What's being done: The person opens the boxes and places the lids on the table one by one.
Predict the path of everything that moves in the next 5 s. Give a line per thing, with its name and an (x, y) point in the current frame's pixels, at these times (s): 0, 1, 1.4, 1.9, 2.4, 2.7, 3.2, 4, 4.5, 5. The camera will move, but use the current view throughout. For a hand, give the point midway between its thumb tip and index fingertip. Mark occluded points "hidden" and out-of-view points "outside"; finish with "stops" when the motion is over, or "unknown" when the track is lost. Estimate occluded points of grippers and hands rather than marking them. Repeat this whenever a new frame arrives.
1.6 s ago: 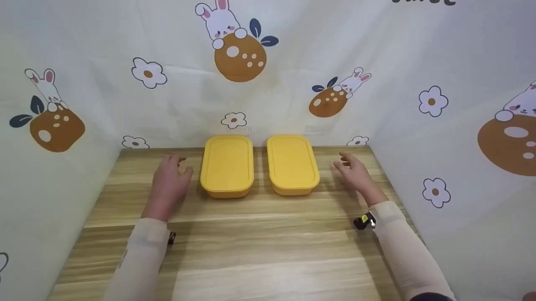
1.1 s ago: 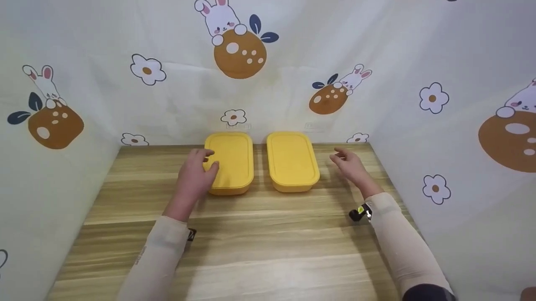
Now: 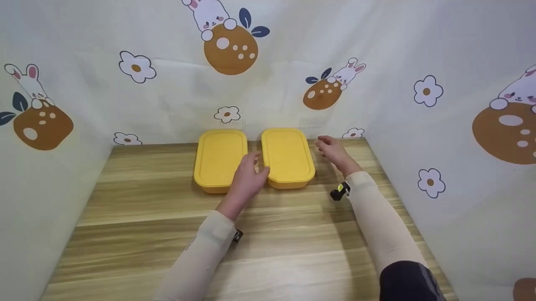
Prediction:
right hand: (314, 141) (304, 138) (302, 136) (298, 136) (298, 138) (299, 138) (300, 136) (302, 140) stops

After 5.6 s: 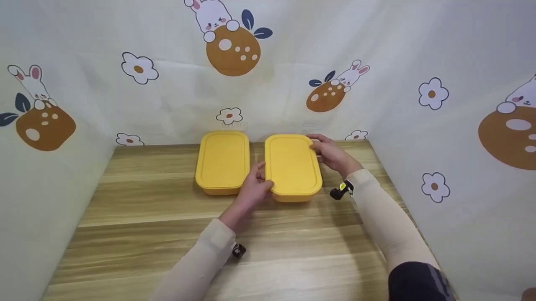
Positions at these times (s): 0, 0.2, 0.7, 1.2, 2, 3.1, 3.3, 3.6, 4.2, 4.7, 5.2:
yellow box lid: (292, 164) (292, 166) (292, 171) (291, 175) (288, 186) (286, 197) (286, 199) stops
yellow plastic box: (292, 173) (292, 176) (291, 179) (290, 184) (288, 194) (286, 204) stops
left hand: (265, 174) (266, 176) (263, 182) (262, 186) (260, 198) (258, 208) (257, 210) (257, 212) (257, 213) (257, 212) (268, 211)
right hand: (304, 144) (304, 146) (304, 149) (303, 153) (301, 163) (299, 172) (299, 173) (298, 175) stops

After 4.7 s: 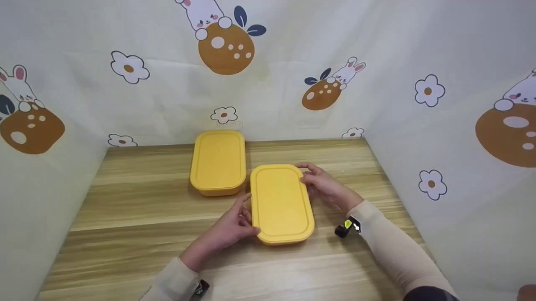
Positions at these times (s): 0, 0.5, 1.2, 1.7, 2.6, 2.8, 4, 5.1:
left hand: (253, 213) (265, 212) (268, 215) stops

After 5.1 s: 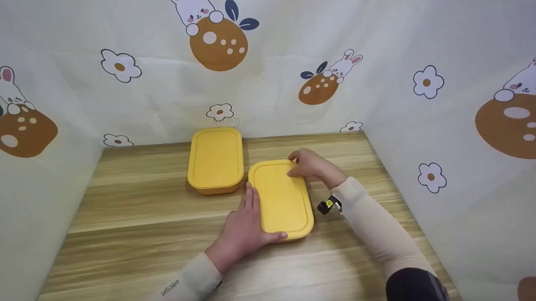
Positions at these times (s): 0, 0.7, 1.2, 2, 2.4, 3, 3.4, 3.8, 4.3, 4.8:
right hand: (285, 170) (286, 168) (288, 169) (292, 171) (293, 170) (293, 169) stops

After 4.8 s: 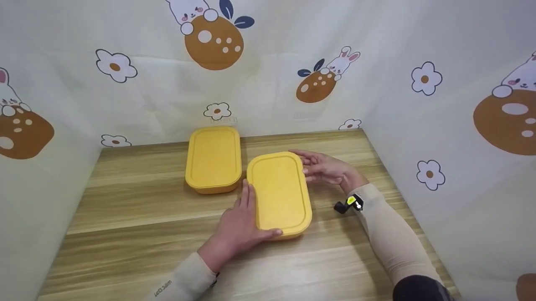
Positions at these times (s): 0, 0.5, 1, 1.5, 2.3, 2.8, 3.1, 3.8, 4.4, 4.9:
yellow box lid: (279, 192) (281, 188) (290, 181) (295, 177) (306, 168) (320, 159) (329, 155) (348, 154) (356, 150) (359, 149)
right hand: (293, 164) (297, 159) (308, 153) (314, 151) (330, 142) (344, 132) (351, 126) (359, 122) (362, 119) (360, 118)

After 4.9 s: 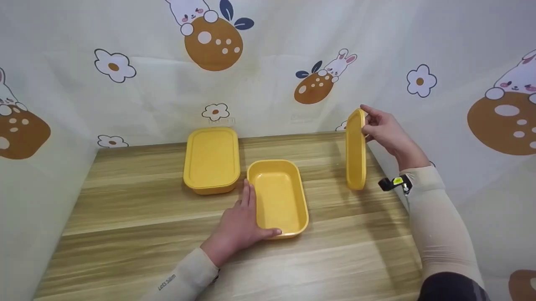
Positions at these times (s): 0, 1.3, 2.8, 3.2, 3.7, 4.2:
yellow box lid: (356, 150) (360, 148) (347, 156) (350, 155) stops
right hand: (357, 119) (350, 120) (328, 135) (326, 141) (322, 146) (321, 148)

